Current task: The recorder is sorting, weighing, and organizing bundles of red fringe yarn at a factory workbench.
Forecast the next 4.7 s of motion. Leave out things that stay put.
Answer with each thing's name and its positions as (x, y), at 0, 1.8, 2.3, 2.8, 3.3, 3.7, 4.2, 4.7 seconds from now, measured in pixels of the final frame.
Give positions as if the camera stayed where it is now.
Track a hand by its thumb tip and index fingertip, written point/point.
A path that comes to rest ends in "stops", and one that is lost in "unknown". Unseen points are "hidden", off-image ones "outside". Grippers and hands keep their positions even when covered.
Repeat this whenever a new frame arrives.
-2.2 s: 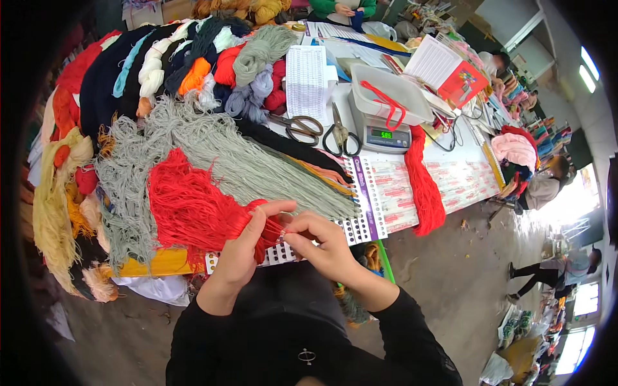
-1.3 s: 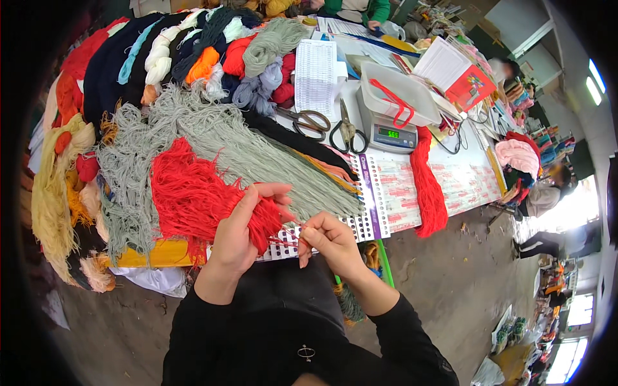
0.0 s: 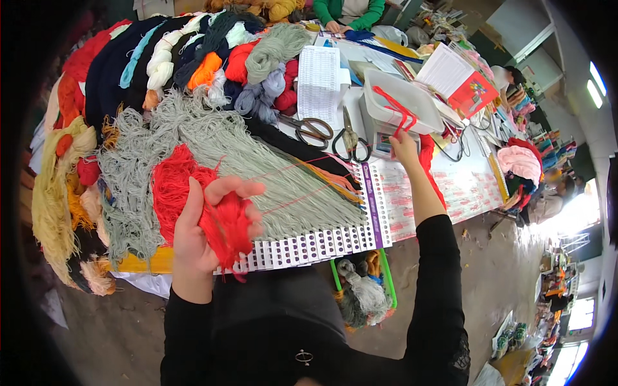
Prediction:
large red fringe yarn bundle: (198, 205) (203, 217) (207, 214) (206, 210) (183, 185) (149, 188) (184, 196) (192, 195)
thin red yarn hank: (398, 110) (283, 179) (296, 176) (302, 178) (398, 177) (419, 200) (444, 114) (418, 97)
left hand: (190, 178)/(237, 175) (251, 195)/(304, 194) (258, 194)/(307, 195) (246, 181)/(297, 201) (76, 153)/(80, 147) (57, 138)/(64, 131) (133, 134)/(154, 121) (133, 163)/(161, 138)
right hand: (391, 136)/(393, 135) (307, 233)/(307, 233) (313, 226)/(305, 213) (313, 252)/(309, 252) (486, 172)/(482, 175) (501, 201)/(501, 204) (528, 68)/(517, 64) (487, 40)/(482, 37)

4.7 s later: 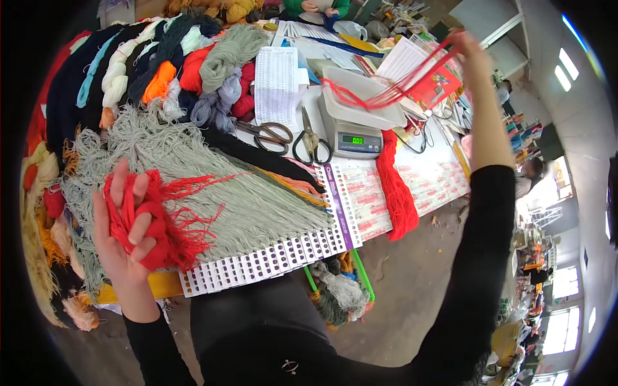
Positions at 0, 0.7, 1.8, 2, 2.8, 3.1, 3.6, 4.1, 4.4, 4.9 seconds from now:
large red fringe yarn bundle: (159, 220) (182, 233) (180, 237) (169, 238) (165, 234) (164, 264) (76, 229) hidden (174, 308) (142, 288)
thin red yarn hank: (388, 95) (365, 110) (365, 110) (365, 110) (366, 114) (273, 301) (358, 264) (289, 330) (243, 291) (192, 264)
white perforated yarn card: (266, 262) (266, 262) (266, 262) (266, 262) (266, 262) (266, 262) (266, 262) (266, 262) (266, 262) (250, 269)
left hand: (97, 192)/(122, 162) (247, 236)/(273, 230) (252, 234)/(283, 233) (186, 215)/(240, 212) (184, 207)/(228, 210) (234, 259)/(256, 264) unknown
right hand: (463, 35)/(457, 32) (293, 246)/(284, 243) (282, 261)/(275, 262) (338, 221)/(327, 221) (332, 153)/(334, 156) (278, 315)/(274, 300) (550, 221)/(542, 224) (251, 281)/(245, 269) (199, 256)/(199, 254) (199, 258)/(199, 256)

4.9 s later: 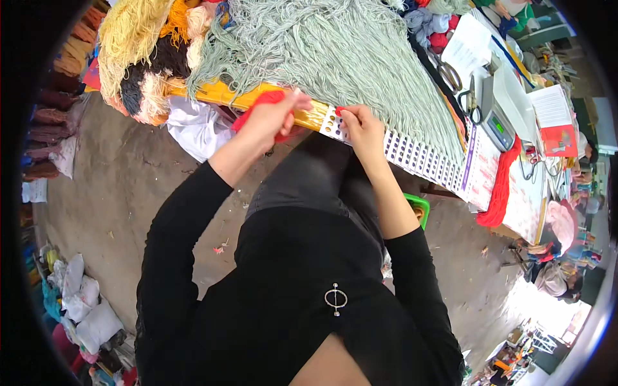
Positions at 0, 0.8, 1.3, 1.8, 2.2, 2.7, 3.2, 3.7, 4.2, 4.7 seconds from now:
large red fringe yarn bundle: (263, 104) (296, 122) (280, 121) (301, 131) (291, 127) (243, 110) (268, 104) (286, 106) (210, 112) (310, 127)
thin red yarn hank: (340, 112) (359, 155) (318, 108) (336, 110) (323, 105) (298, 101) (235, 88) (232, 88) (263, 78) (260, 64)
white perforated yarn card: (394, 148) (395, 149) (392, 147) (399, 149) (394, 146) (395, 147) (395, 146) (393, 145) (397, 145) (409, 144)
left hand: (295, 89)/(307, 99) (326, 111)/(329, 117) (315, 103)/(315, 110) (328, 116)/(338, 112) (292, 91)/(299, 92) (291, 92)/(289, 88) (293, 95)/(295, 86) (312, 110)/(314, 104) (213, 47)/(212, 41) (293, 75)/(346, 85)
right hand: (346, 113)/(344, 113) (336, 114)/(337, 116) (332, 115)/(340, 107) (344, 111)/(347, 103) (327, 117)/(331, 109) (347, 117)/(351, 116) (321, 121)/(336, 111) (324, 120)/(337, 111) (322, 119)/(334, 109) (351, 132)/(347, 128)

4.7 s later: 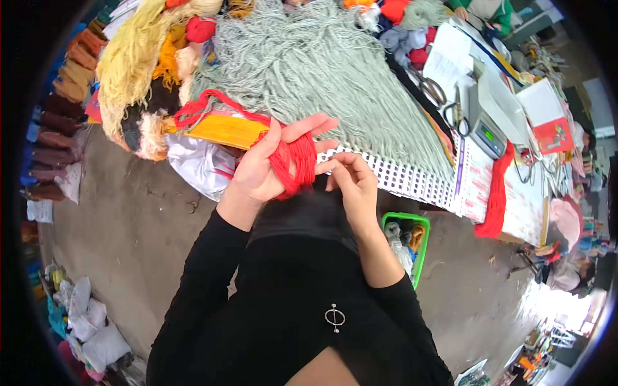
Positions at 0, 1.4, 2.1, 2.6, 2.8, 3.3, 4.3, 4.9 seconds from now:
large red fringe yarn bundle: (293, 162) (218, 158) (294, 172) (293, 171) (291, 173) (286, 164) (223, 142) (253, 133)
thin red yarn hank: hidden (415, 202) (336, 146) (332, 148) (332, 145) (317, 144) (252, 108) (294, 129)
left hand: (273, 115)/(324, 118) (144, 126)/(157, 102) (321, 144)/(325, 151) (324, 145)/(327, 149) (323, 149)/(326, 155) (311, 136)/(312, 141) (181, 81)/(190, 76) (283, 125)/(282, 121)
right hand: (335, 162)/(332, 158) (521, 240)/(517, 228) (339, 150)/(339, 149) (335, 150)/(337, 151) (334, 147)/(336, 147) (330, 149)/(339, 143) (330, 148)/(334, 143) (325, 154)/(338, 144)

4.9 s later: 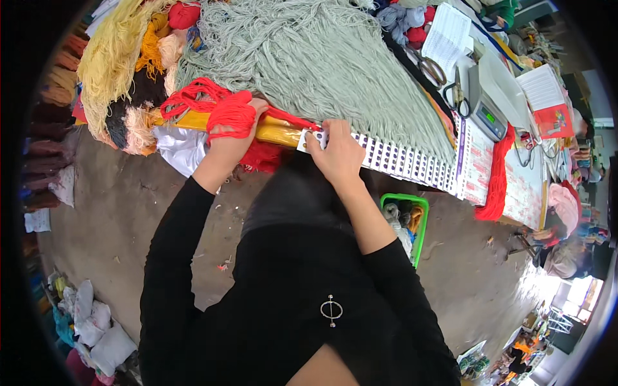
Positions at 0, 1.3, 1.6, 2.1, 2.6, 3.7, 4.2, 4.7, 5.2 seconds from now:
large red fringe yarn bundle: (237, 121) (176, 126) (252, 137) (297, 142) (251, 152) (294, 146) (286, 153) (283, 157) (295, 143)
thin red yarn hank: (280, 114) (245, 98) stops
thin red yarn hank: hidden hidden hidden hidden (391, 166) (381, 174) (376, 173) (316, 128) (331, 139)
left hand: (268, 110)/(267, 106) (187, 61)/(190, 51) (236, 94)/(277, 99) (273, 99)/(313, 104) (217, 109)/(237, 115) (326, 135)/(324, 134) (318, 129)/(316, 135) (309, 118)/(309, 124) (327, 142)/(333, 143)
right hand: (314, 137)/(328, 127) (311, 137)/(318, 127) (321, 140)/(320, 136) (336, 142)/(328, 144) (482, 193)/(477, 182) (337, 133)/(338, 133) (332, 133)/(337, 130) (330, 132)/(339, 127) (339, 131)/(340, 122)

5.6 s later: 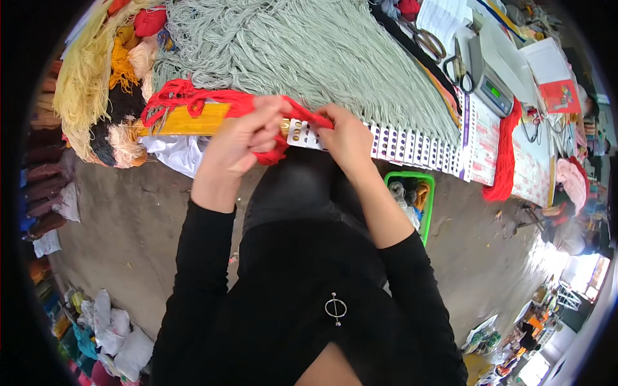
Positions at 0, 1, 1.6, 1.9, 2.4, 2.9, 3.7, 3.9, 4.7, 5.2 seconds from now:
large red fringe yarn bundle: (266, 140) (221, 117) (267, 124) (244, 111) (209, 137) (194, 133) (192, 126) (205, 119) (209, 109) (200, 124)
thin red yarn hank: (212, 96) (212, 96) (212, 96) (212, 96) (212, 96) (212, 96) (212, 96) (212, 96) (243, 92) (236, 91)
thin red yarn hank: (227, 96) (227, 96) (227, 96) (227, 96) (227, 96) (227, 96) (227, 96) (227, 96) (254, 98) (246, 96)
thin red yarn hank: (304, 113) (278, 107) (232, 100) (286, 109) (258, 104) (246, 102) (255, 96) (255, 100) (259, 100) (250, 98)
left hand: (274, 102)/(285, 109) (253, 99)/(254, 93) (297, 123)/(301, 113) (271, 105)/(274, 96) (205, 84)/(206, 77) (199, 88)/(198, 84) (211, 91)/(213, 84) (238, 99)/(239, 94) (237, 92)/(235, 88) (216, 78)/(214, 75)
right hand: (319, 126)/(320, 117) (309, 130)/(327, 116) (310, 128)/(325, 116) (309, 129)/(323, 117) (305, 128)/(322, 118) (308, 121)/(313, 121) (311, 120)/(318, 122) (308, 122)/(314, 126) (306, 128)/(318, 119) (308, 129)/(319, 117)

